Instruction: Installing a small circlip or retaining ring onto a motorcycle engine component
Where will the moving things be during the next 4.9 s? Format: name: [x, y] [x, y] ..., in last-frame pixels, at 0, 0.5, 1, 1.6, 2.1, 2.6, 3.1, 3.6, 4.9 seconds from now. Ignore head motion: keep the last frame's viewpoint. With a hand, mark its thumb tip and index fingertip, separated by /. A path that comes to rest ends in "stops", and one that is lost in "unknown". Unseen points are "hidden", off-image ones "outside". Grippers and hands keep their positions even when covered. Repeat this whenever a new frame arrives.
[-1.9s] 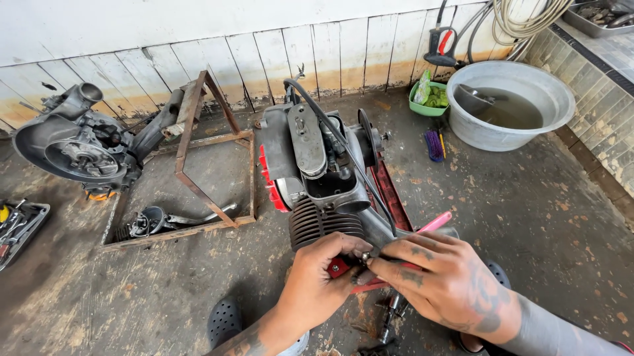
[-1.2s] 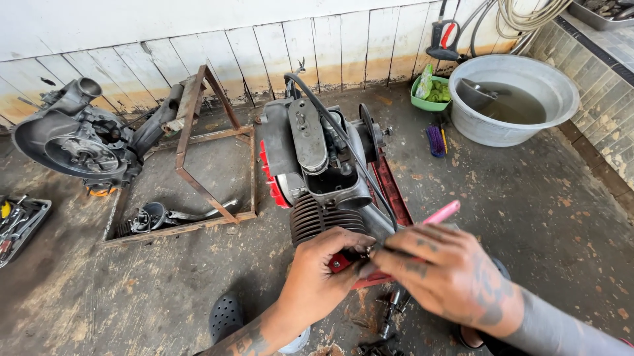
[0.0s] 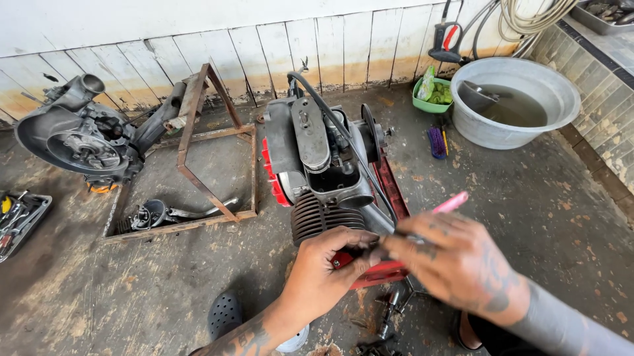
pink-handled hand tool: [431, 216] [429, 218] [439, 229] [442, 228] [442, 226] [439, 225] [440, 225] [447, 234] [443, 235]
right hand: [400, 252]/[389, 238] [402, 260]/[387, 242] [399, 259]/[388, 249] [408, 250]/[396, 239] [407, 247]/[396, 234] [410, 245]/[396, 230] [407, 242]/[396, 228] [406, 251]/[395, 239] [401, 254]/[391, 242]

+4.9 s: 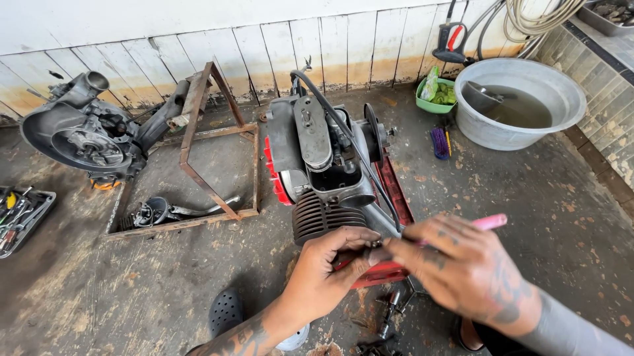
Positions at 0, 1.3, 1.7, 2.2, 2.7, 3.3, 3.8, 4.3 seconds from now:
pink-handled hand tool: [444, 235] [447, 231] [445, 233] [449, 224] [451, 221] [445, 228] [437, 233] hidden
small metal spark plug: [373, 244] [371, 251] [370, 250] [371, 244] [373, 251] [375, 249] [343, 261] [295, 320]
left hand: [369, 265]/[376, 236] [375, 264]/[380, 238] [374, 264]/[379, 241] [371, 261]/[375, 235] [372, 265]/[373, 232] [374, 265]/[379, 239] [345, 280]/[346, 260] [311, 321]/[312, 309]
right hand: [402, 254]/[392, 242] [410, 246]/[401, 237] [409, 247]/[398, 235] [421, 240]/[403, 221] [421, 239]/[404, 221] [414, 252]/[403, 238] [433, 246]/[420, 228] unknown

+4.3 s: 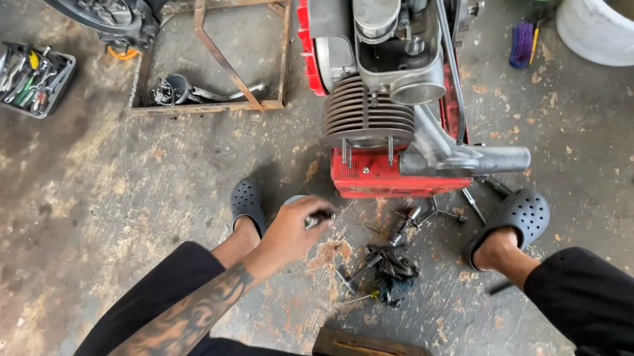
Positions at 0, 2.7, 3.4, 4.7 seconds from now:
pink-handled hand tool: hidden [623, 254] [466, 258] [450, 149]
small metal spark plug: [315, 219] [351, 251] [360, 272] [416, 171]
left hand: [332, 222]/[334, 211] [358, 262]/[353, 249] [364, 289]/[362, 266] [413, 183]/[418, 163]

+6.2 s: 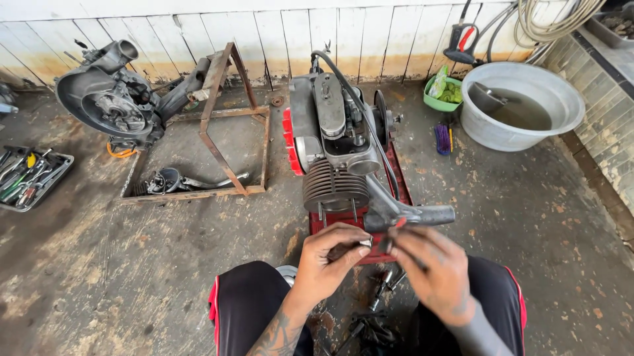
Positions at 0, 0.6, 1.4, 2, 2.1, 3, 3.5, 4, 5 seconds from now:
pink-handled hand tool: [393, 232] [393, 230] [386, 248] [388, 250] [406, 242] [409, 250] [419, 237] [415, 237] [400, 240]
right hand: [392, 251]/[392, 234] [385, 256]/[384, 240] [387, 254]/[388, 240] [390, 261]/[390, 243] [396, 251]/[395, 233] [388, 258]/[388, 240] [393, 250]/[391, 234] [393, 248]/[391, 231] [378, 258]/[375, 240]

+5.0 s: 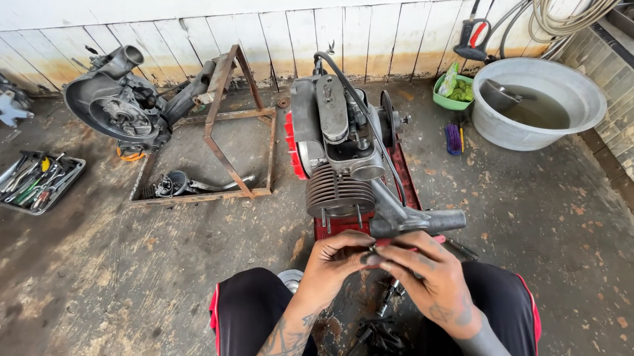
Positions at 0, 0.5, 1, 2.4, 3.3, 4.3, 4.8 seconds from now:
pink-handled hand tool: [406, 249] [382, 257] [393, 256] [508, 286] [387, 193] [424, 164] [422, 162]
small metal spark plug: [371, 249] [363, 248] [360, 251] [393, 296] [374, 190] stops
left hand: [370, 259]/[373, 242] [363, 259]/[364, 243] [360, 262]/[357, 248] [397, 321]/[403, 285] [374, 207]/[368, 188] [373, 206]/[372, 180] [363, 202]/[368, 188]
right hand: [384, 268]/[380, 249] [376, 264]/[372, 246] [375, 262]/[375, 244] [490, 297]/[489, 268] [395, 203]/[390, 182] [404, 196]/[396, 178] [408, 192]/[398, 175]

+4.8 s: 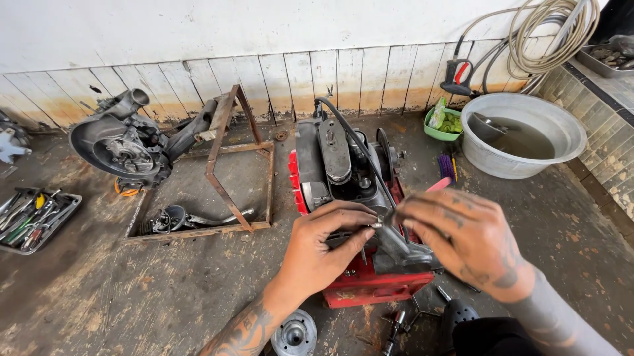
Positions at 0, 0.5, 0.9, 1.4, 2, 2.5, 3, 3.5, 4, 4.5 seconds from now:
pink-handled hand tool: [423, 196] [406, 215] [424, 205] [422, 201] [417, 202] [422, 197] [432, 194] [425, 203] [430, 205] [416, 219]

